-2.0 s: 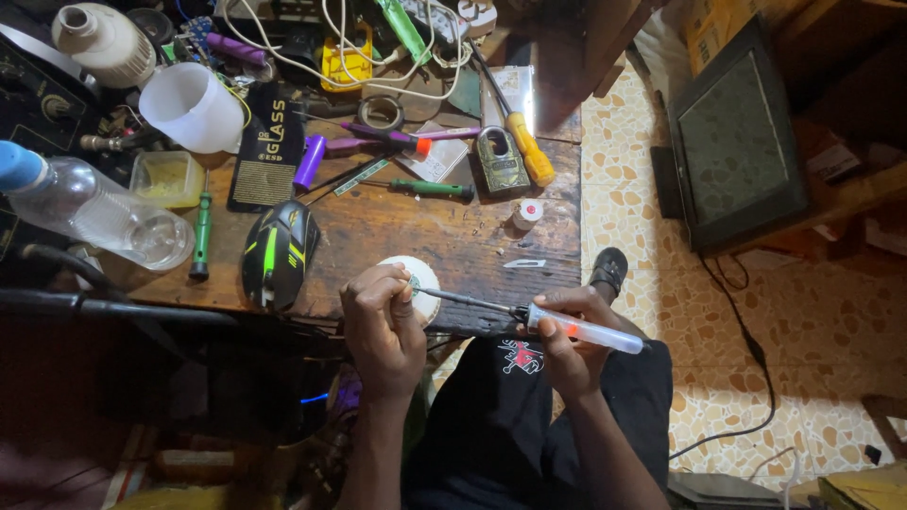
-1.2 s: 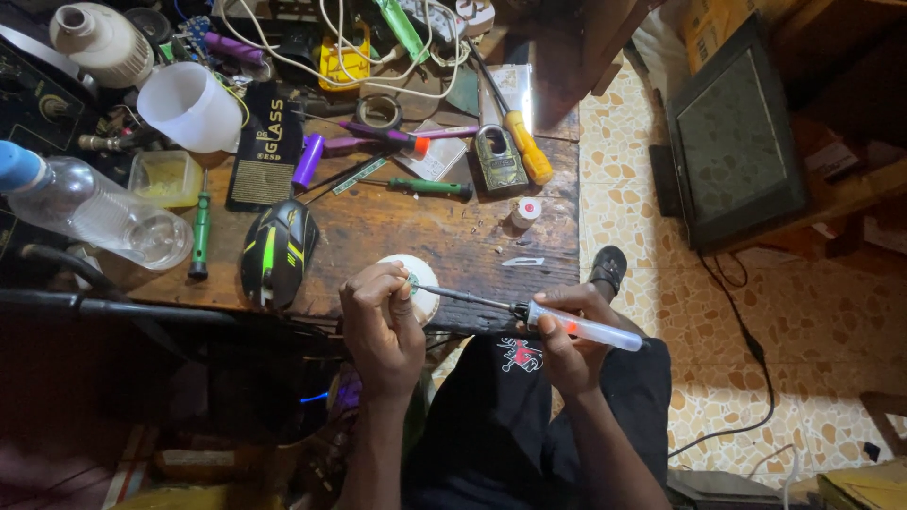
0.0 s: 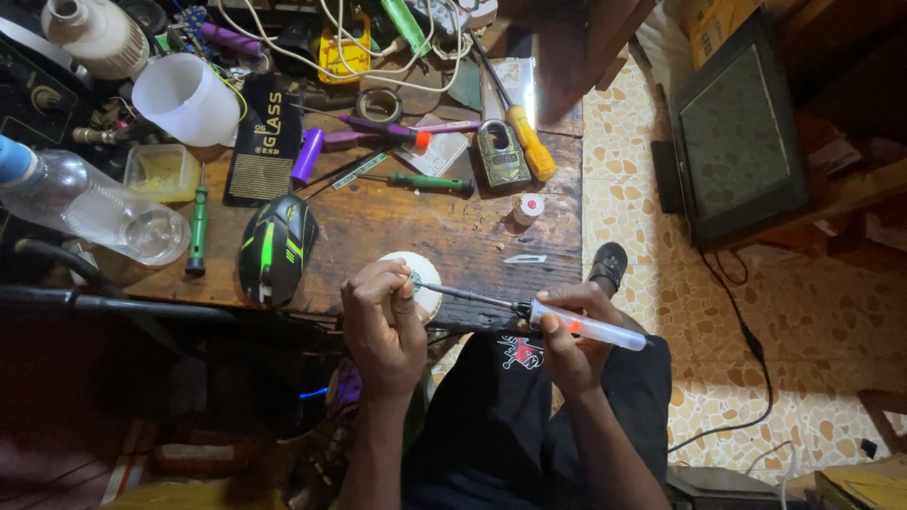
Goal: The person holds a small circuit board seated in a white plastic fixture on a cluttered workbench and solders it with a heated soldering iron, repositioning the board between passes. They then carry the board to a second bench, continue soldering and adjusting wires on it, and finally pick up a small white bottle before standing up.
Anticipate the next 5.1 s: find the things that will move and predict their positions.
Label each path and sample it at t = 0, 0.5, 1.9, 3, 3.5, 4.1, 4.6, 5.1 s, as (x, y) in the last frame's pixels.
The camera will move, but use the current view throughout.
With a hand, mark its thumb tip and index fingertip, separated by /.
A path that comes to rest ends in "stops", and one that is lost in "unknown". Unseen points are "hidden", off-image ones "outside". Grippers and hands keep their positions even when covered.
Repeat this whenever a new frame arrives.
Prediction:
soldering iron with translucent handle: (553, 317) (552, 320) (552, 320) (551, 319) (552, 319) (571, 326) (557, 321) (685, 125)
right hand: (543, 318)/(539, 302) (545, 317)/(540, 303) (554, 320)/(548, 304) (543, 322)/(542, 306) (550, 322)/(547, 306) (572, 331)/(569, 317) (566, 338)/(565, 322) (678, 109)/(698, 127)

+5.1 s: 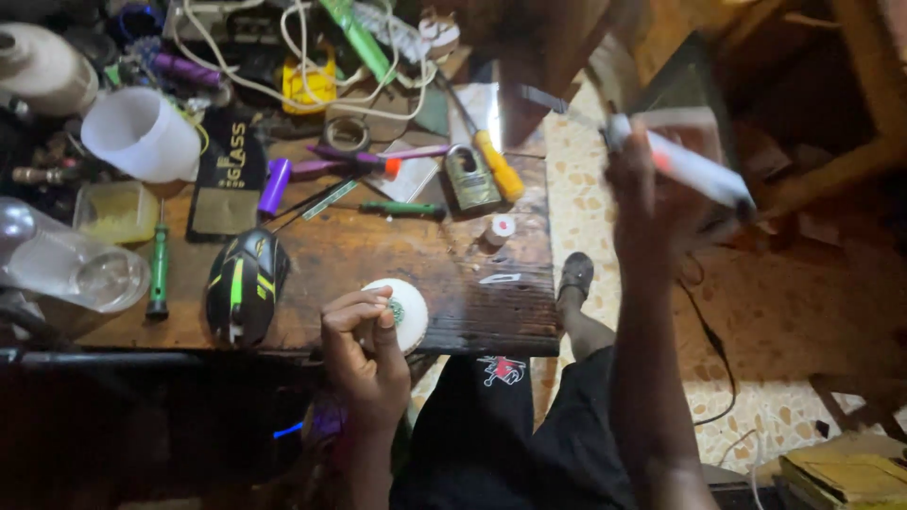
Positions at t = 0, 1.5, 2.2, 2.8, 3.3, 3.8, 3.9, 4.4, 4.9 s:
soldering iron with translucent handle: (645, 144) hidden hidden outside stops
round white fixture with small circuit board: (395, 313) (388, 312) (388, 315) (398, 320) (407, 318) (406, 327) (409, 331) (408, 332) (427, 351)
left hand: (380, 315)/(379, 317) (374, 315)/(375, 312) (374, 315)/(374, 315) (382, 322)/(379, 324) (392, 330)/(396, 330) (407, 326)/(393, 292) (405, 327)/(408, 300) (410, 335)/(406, 303) (426, 341)/(415, 311)
right hand: (635, 129)/(654, 144) (417, 336)/(400, 316) (414, 327)/(429, 325) (410, 333)/(425, 311) (415, 338)/(404, 324) (441, 286)/(438, 278) (438, 280)/(430, 265) (449, 290)/(445, 273) (477, 339)/(471, 316)

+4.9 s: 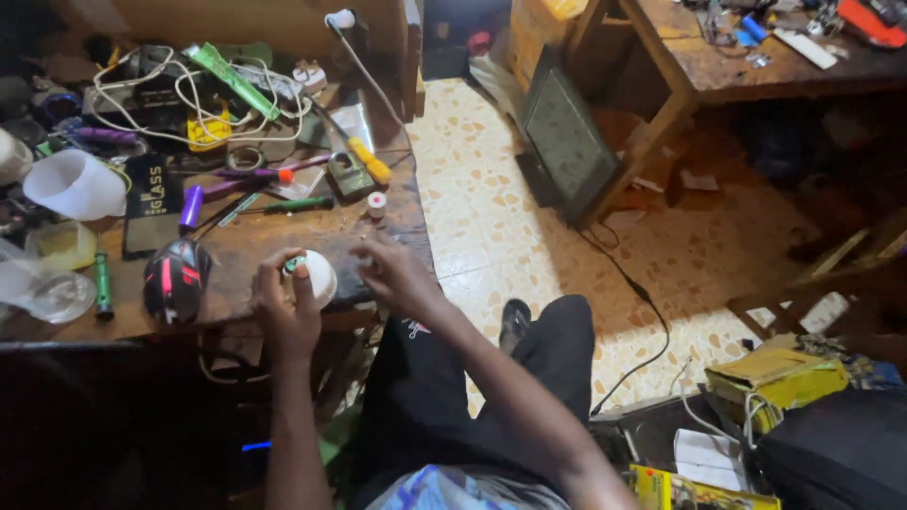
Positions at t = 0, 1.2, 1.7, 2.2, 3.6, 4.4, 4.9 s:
round white fixture with small circuit board: (309, 278) hidden outside outside outside outside outside
left hand: (301, 265)/(297, 253) (619, 183)/(613, 181) outside outside outside outside outside
right hand: (359, 273)/(349, 256) (634, 117)/(613, 124) outside outside outside outside outside

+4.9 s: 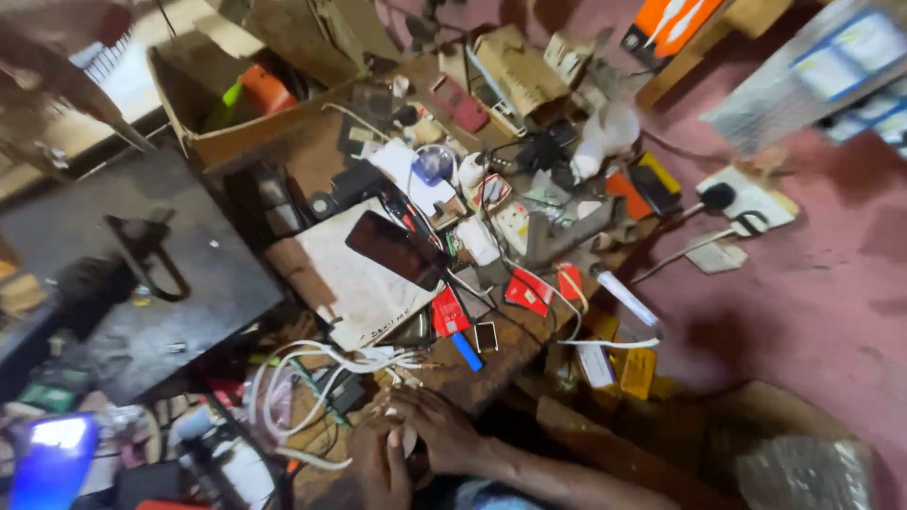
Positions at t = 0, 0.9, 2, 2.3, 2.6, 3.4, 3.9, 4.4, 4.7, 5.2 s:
round white fixture with small circuit board: (404, 433) (443, 477) (423, 478) (430, 483) (431, 481) (429, 484) stops
black smartphone: (395, 249) (395, 249) (382, 284) (358, 299) (356, 295) (356, 282) stops
thin white charging cable: (482, 220) (482, 220) (482, 220) (482, 220) (482, 220) (433, 251) (433, 255) (421, 233) (437, 269) (425, 223)
left hand: (388, 438)/(399, 423) (430, 474)/(431, 459) (412, 473)/(416, 461) (416, 478)/(420, 463) stops
right hand: (399, 458)/(388, 401) (454, 483)/(441, 458) (389, 334)/(414, 275) (366, 347)/(389, 295) (371, 317)/(389, 267) (413, 237)/(419, 218) (410, 239)/(417, 223) (401, 210)/(399, 206) (415, 265)/(400, 257) (427, 235)/(422, 226)

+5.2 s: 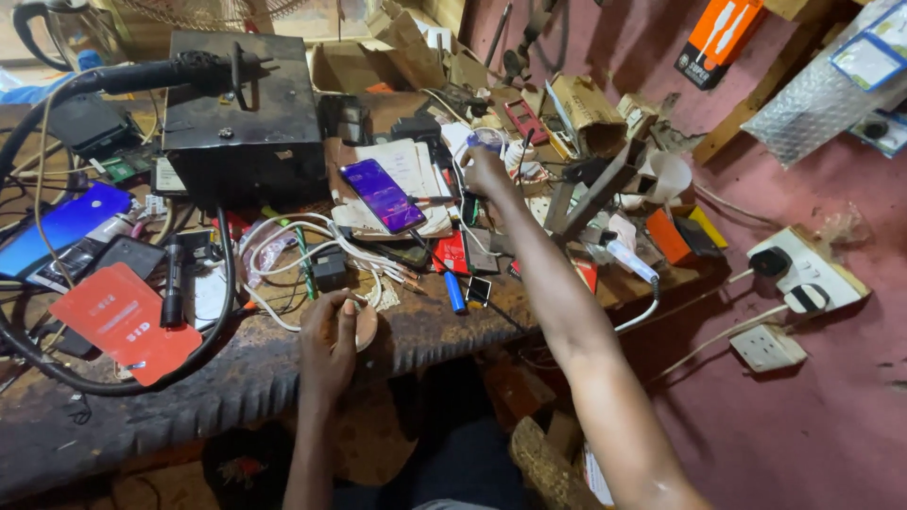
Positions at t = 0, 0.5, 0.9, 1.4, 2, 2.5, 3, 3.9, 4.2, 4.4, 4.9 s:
round white fixture with small circuit board: (354, 323) (356, 322) (360, 320) (357, 309) (353, 296) (346, 294) (345, 313) (330, 314) (306, 320) (311, 325) (313, 325)
thin white charging cable: (462, 167) (478, 163) (460, 144) (459, 145) (438, 62) (438, 62) (464, 100) (450, 140) (446, 151) (444, 158) (450, 153)
left hand: (347, 303)/(360, 304) (347, 303)/(361, 305) (351, 300)/(361, 300) (352, 293)/(362, 291) (347, 283)/(362, 290) (338, 281)/(352, 283) (340, 297)/(352, 298) (327, 300)/(332, 286) (304, 303)/(316, 297) stops
right hand: (461, 179)/(459, 170) (472, 145)/(469, 142) (486, 134)/(485, 131) (492, 118)/(498, 91) (486, 89)/(482, 93) (477, 92)/(465, 101) (532, 111)/(512, 90) (487, 84)/(491, 87) (288, 17)/(290, 11) (315, 28)/(313, 14) (424, 57)/(416, 29)

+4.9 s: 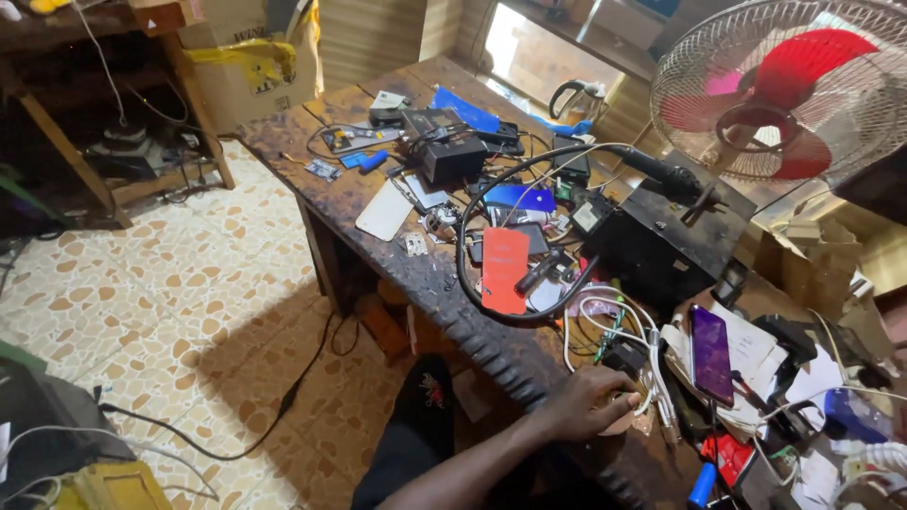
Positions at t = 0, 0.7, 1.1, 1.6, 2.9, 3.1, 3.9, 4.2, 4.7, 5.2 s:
round white fixture with small circuit board: (616, 408) (630, 425) (638, 427) (635, 428) (834, 427) (840, 425) (832, 428) (836, 430) (831, 425) (823, 418)
thin white charging cable: (808, 399) (818, 420) (807, 427) (822, 416) (871, 419) (870, 418) (864, 416) (862, 416) (860, 417) (878, 420)
left hand: (639, 398)/(636, 398) (642, 406)/(648, 412) (651, 408)/(651, 418) (641, 399)/(649, 416) (848, 407)/(890, 414) (851, 415)/(895, 416) (850, 417)/(871, 419) (854, 419)/(875, 423) (852, 415)/(875, 421) (847, 401)/(868, 406)
right hand: (855, 307)/(871, 283) (776, 424)/(787, 407) (733, 464)/(740, 450) (779, 445)/(792, 427) (868, 428)/(882, 431) (855, 433)/(876, 437) (847, 432)/(873, 433) (843, 433)/(868, 434) (845, 434)/(867, 434) (871, 437)/(889, 444)

